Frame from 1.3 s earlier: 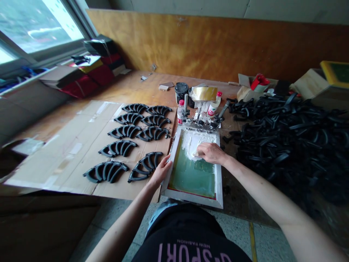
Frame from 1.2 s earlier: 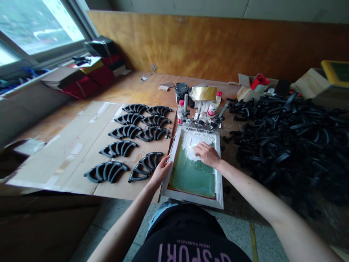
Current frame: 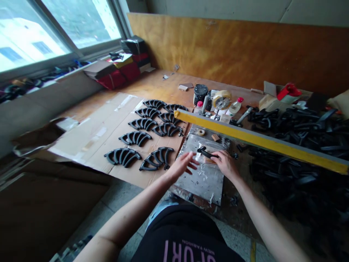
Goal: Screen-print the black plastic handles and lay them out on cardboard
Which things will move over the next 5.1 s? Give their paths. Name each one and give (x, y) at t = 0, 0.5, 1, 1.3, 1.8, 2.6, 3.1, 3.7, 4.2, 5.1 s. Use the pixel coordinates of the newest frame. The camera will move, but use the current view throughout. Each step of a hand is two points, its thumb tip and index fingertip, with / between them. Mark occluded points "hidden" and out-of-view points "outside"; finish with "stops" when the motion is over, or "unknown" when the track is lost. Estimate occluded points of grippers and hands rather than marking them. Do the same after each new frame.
screen-printing frame with green mesh: (240, 136) (240, 136) (240, 136) (240, 136) (240, 136) (240, 136) (240, 136) (240, 136) (210, 161) (203, 167)
small ink-covered squeegee: (225, 119) (225, 119) (225, 119) (225, 119) (225, 119) (225, 119) (225, 119) (225, 119) (225, 119) (209, 150)
nested bunch of black plastic handles: (157, 159) (146, 158) (144, 157) (146, 154) (152, 140) (165, 145) stops
black plastic handle: (206, 153) (128, 180) (120, 174) (126, 171) (126, 171) (150, 173) (167, 165) (163, 166) stops
black plastic handle: hidden hidden hidden hidden hidden (301, 182) (265, 175) (211, 154) hidden hidden
left hand: (191, 149)/(196, 152) (142, 175)/(150, 184) (152, 172)/(150, 169) (154, 166)/(151, 165) (154, 148)/(151, 147) (155, 183)/(159, 178) (161, 174)/(162, 167) (184, 132)/(183, 126) (180, 140)/(185, 143) (183, 159)/(181, 155)
right hand: (211, 158)/(210, 157) (163, 161)/(163, 158) (159, 160)/(161, 159) (161, 161)/(162, 161) (162, 151)/(161, 149) (284, 186)/(285, 184) (256, 177)/(258, 180) (211, 158)/(206, 153) unknown

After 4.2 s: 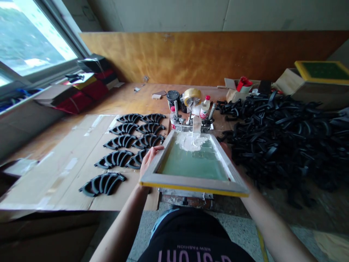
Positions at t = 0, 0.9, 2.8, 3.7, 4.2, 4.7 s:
screen-printing frame with green mesh: (194, 160) (190, 167) (191, 132) (197, 131) (191, 167) (191, 168)
small ink-covered squeegee: (196, 126) (189, 149) (195, 119) (195, 119) (195, 119) (189, 156)
black plastic handle: hidden hidden (228, 150) (192, 154) hidden hidden
left hand: (155, 149)/(163, 150) (167, 166)/(166, 162) unknown

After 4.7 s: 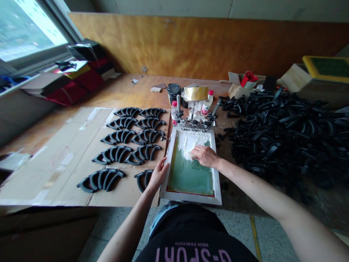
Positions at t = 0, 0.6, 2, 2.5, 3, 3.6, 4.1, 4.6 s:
screen-printing frame with green mesh: (192, 165) (193, 166) (203, 131) (203, 131) (195, 165) (192, 164) (193, 165) hidden
small ink-covered squeegee: (193, 154) (195, 133) (199, 116) (199, 116) (199, 116) (194, 153) (194, 150) (200, 120)
black plastic handle: hidden hidden (242, 154) (193, 151) hidden hidden hidden (194, 151)
left hand: (169, 163)/(168, 159) (167, 161)/(166, 154) (139, 181)/(136, 188) (157, 136)/(159, 139) (162, 153)/(167, 154) (169, 164)/(167, 159) (169, 164)/(166, 158) unknown
right hand: (196, 154)/(193, 155) (194, 138)/(192, 129) (244, 159)/(241, 155) (199, 154)/(195, 151) (218, 137)/(217, 134) (196, 153)/(193, 154) (192, 151)/(190, 149) (212, 141)/(211, 140)

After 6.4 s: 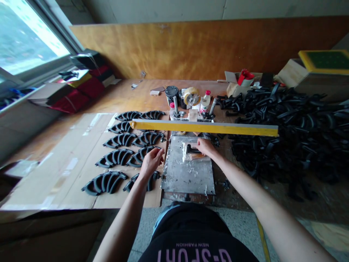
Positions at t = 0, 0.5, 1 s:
screen-printing frame with green mesh: (201, 128) (200, 127) (193, 163)
left hand: (164, 150)/(163, 156) (150, 126)/(159, 123) (160, 154)/(164, 154)
right hand: (194, 147)/(197, 146) (187, 153)/(186, 143) unknown

